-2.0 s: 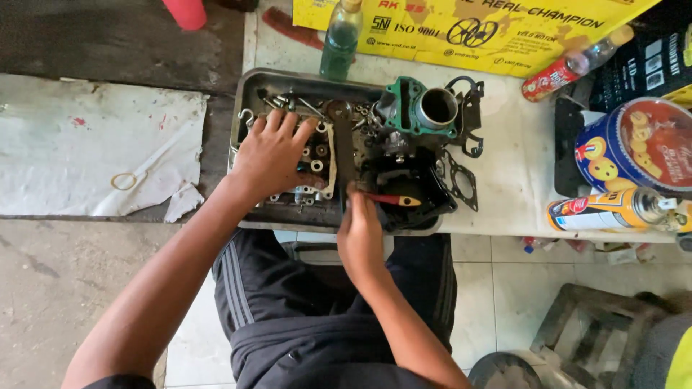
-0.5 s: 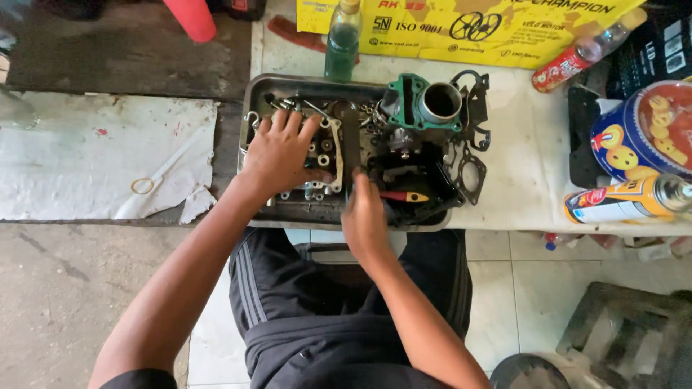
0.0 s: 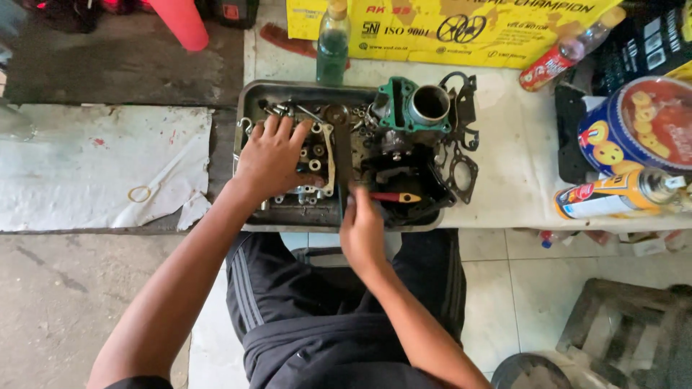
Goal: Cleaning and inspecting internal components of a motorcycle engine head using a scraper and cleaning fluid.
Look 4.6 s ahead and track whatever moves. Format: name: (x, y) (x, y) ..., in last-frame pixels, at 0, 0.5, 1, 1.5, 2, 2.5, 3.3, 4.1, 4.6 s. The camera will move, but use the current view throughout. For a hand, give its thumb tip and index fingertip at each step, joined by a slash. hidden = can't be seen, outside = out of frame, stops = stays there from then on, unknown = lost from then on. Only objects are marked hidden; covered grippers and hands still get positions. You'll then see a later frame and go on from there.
long flat dark metal file: (344, 168) (335, 190) (335, 150) (330, 156) (331, 147) (332, 139) (340, 149) (342, 167) (339, 173)
left hand: (316, 186)/(306, 122) (328, 180)/(306, 117) (318, 146)/(308, 115) (314, 144)/(306, 115) (314, 150)/(302, 122) (313, 148)/(303, 125) (317, 147)/(301, 121) (322, 166)/(303, 117) (318, 159)/(303, 112)
right hand: (350, 204)/(347, 186) (340, 224)/(338, 210) (337, 181)/(337, 171) (333, 192)/(332, 183) (335, 177)/(334, 165) (336, 166)/(332, 153) (340, 164)/(341, 158) (332, 192)/(349, 176) (331, 202)/(342, 183)

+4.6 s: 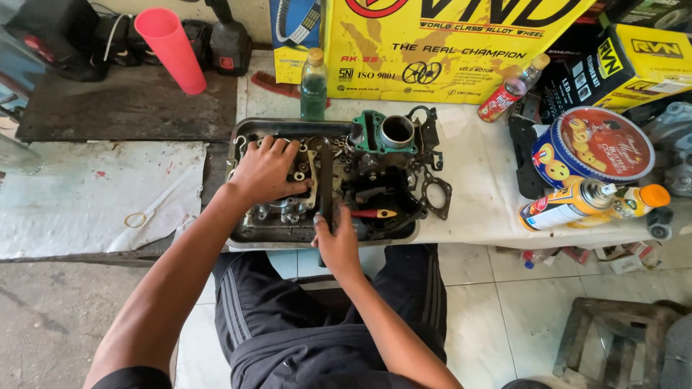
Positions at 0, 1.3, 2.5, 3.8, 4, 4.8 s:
silver engine cylinder head: (281, 182) (259, 172) (265, 164) (262, 166) (265, 169) (273, 174)
long flat dark metal file: (325, 192) (300, 145) (343, 218) (307, 168) (308, 173) (321, 159)
left hand: (307, 183)/(293, 142) (277, 146)/(266, 117) (273, 137)/(264, 113) (275, 142)/(269, 115) (275, 143)/(267, 113) (295, 161)/(281, 124)
right hand: (317, 217)/(329, 202) (290, 179)/(304, 158) (334, 261)/(353, 229) (301, 209)/(309, 188) (308, 214)/(317, 193) (315, 194)/(324, 176)

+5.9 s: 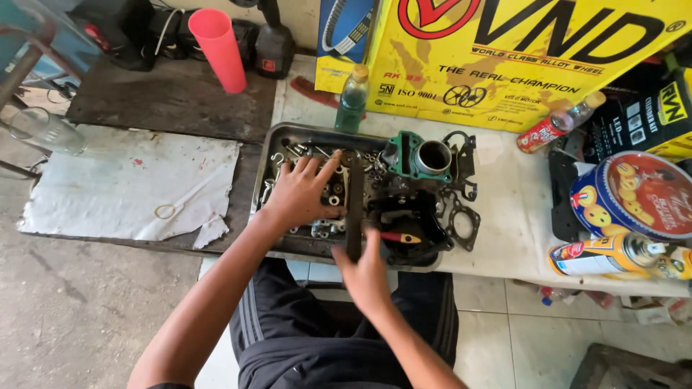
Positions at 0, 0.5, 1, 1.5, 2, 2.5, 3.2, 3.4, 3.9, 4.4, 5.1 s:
silver engine cylinder head: (313, 194) (307, 195) (305, 200) (299, 199) (303, 197) (311, 193) (304, 194) (311, 198) (308, 190) (306, 195) (309, 200)
long flat dark metal file: (355, 213) (348, 225) (355, 211) (347, 262) (306, 258) (291, 236) (326, 265) (376, 232) (341, 139) (344, 149) (355, 219)
left hand: (339, 212)/(336, 152) (240, 225)/(214, 204) (272, 227)/(251, 212) (267, 230)/(233, 211) (261, 225)/(235, 207) (268, 224)/(264, 220) (262, 219)/(257, 214) (261, 220)/(258, 217) (263, 214)/(258, 210) (253, 193)/(252, 188) (274, 163)/(262, 144)
right hand: (331, 250)/(356, 229) (335, 265)/(354, 243) (347, 237)/(363, 222) (344, 312)/(358, 277) (313, 303)/(321, 266) (291, 272)/(305, 244) (332, 307)/(342, 278) (370, 277)/(384, 252) (341, 177)/(356, 156) (348, 185)/(360, 166) (346, 250)/(360, 240)

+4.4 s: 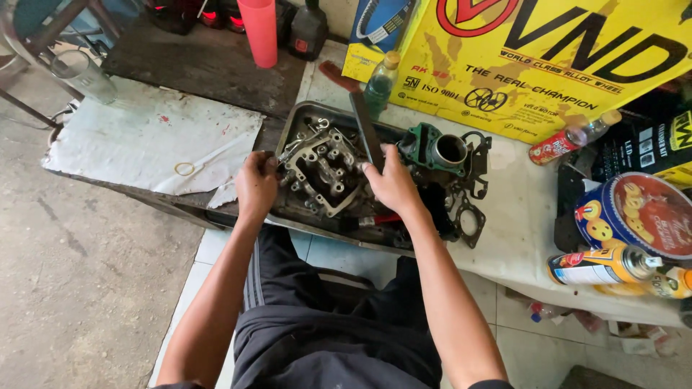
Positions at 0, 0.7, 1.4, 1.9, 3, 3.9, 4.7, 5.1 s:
long flat dark metal file: (367, 132) (367, 199) (360, 179) (357, 181) (356, 195) (358, 194) (357, 210) (357, 211)
left hand: (272, 162)/(272, 158) (297, 136)/(289, 116) (341, 171)/(336, 150) (339, 169)/(335, 149) (340, 168)/(332, 147) (340, 173)/(335, 149) stops
right hand: (365, 166)/(379, 151) (356, 226)/(368, 221) (352, 210)/(364, 194) (348, 214)/(359, 199) (339, 231)/(356, 198) (345, 227)/(362, 192) (338, 267)/(361, 218) (341, 266)/(361, 218)

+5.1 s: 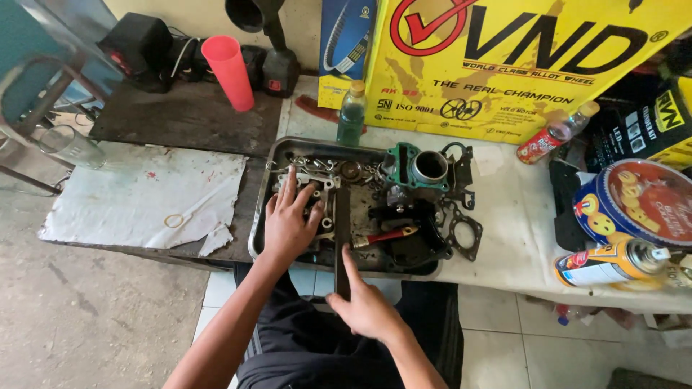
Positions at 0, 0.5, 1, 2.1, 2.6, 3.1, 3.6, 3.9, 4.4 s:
long flat dark metal file: (343, 242) (355, 289) (338, 242) (360, 231) stops
left hand: (320, 207)/(313, 186) (284, 198)/(278, 170) (282, 244)/(267, 215) (290, 250)/(271, 227) (270, 251)/(271, 239) (292, 247)/(297, 225) (345, 200)/(292, 161) (332, 196)/(291, 157) (322, 197)/(292, 159)
right hand: (333, 301)/(349, 248) (346, 349)/(359, 290) (327, 303)/(340, 256) (347, 247)/(357, 224) (357, 294)/(356, 277) (365, 320)/(366, 300) (351, 329)/(348, 310) (352, 324)/(349, 305) (375, 305)/(371, 286)

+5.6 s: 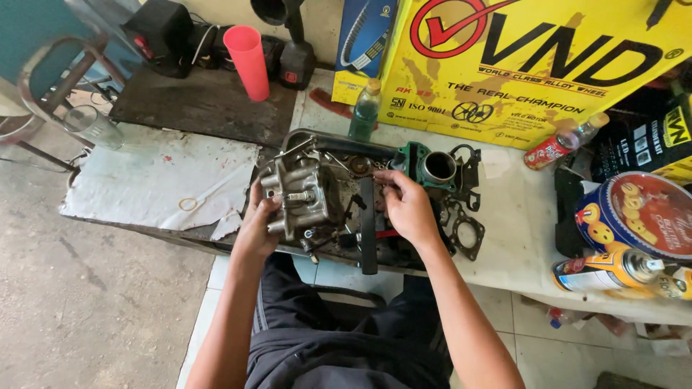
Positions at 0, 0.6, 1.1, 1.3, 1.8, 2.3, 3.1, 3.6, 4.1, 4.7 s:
silver engine cylinder head: (303, 199) (322, 201) (294, 212) (290, 214) (313, 203) (307, 202) (312, 205) (314, 203) (309, 201) (306, 200)
yellow-capped bottle of green fluid: (364, 111) (364, 111) (364, 111) (363, 103) (359, 105) (388, 151) (403, 174) (402, 159) (403, 163) (398, 162)
left hand: (281, 195)/(267, 168) (258, 205)/(278, 202) (252, 198)/(276, 197) (253, 199)/(276, 198) (271, 202)/(284, 195) (286, 197)/(286, 176) (275, 202)/(289, 198) stops
right hand: (388, 191)/(375, 177) (382, 203)/(375, 186) (355, 121)/(381, 98) (341, 121)/(370, 97) (343, 111)/(366, 93) (359, 172)/(378, 122) (402, 202)/(387, 164) (406, 187)/(388, 149) (408, 190)/(386, 155) (402, 167)/(382, 156)

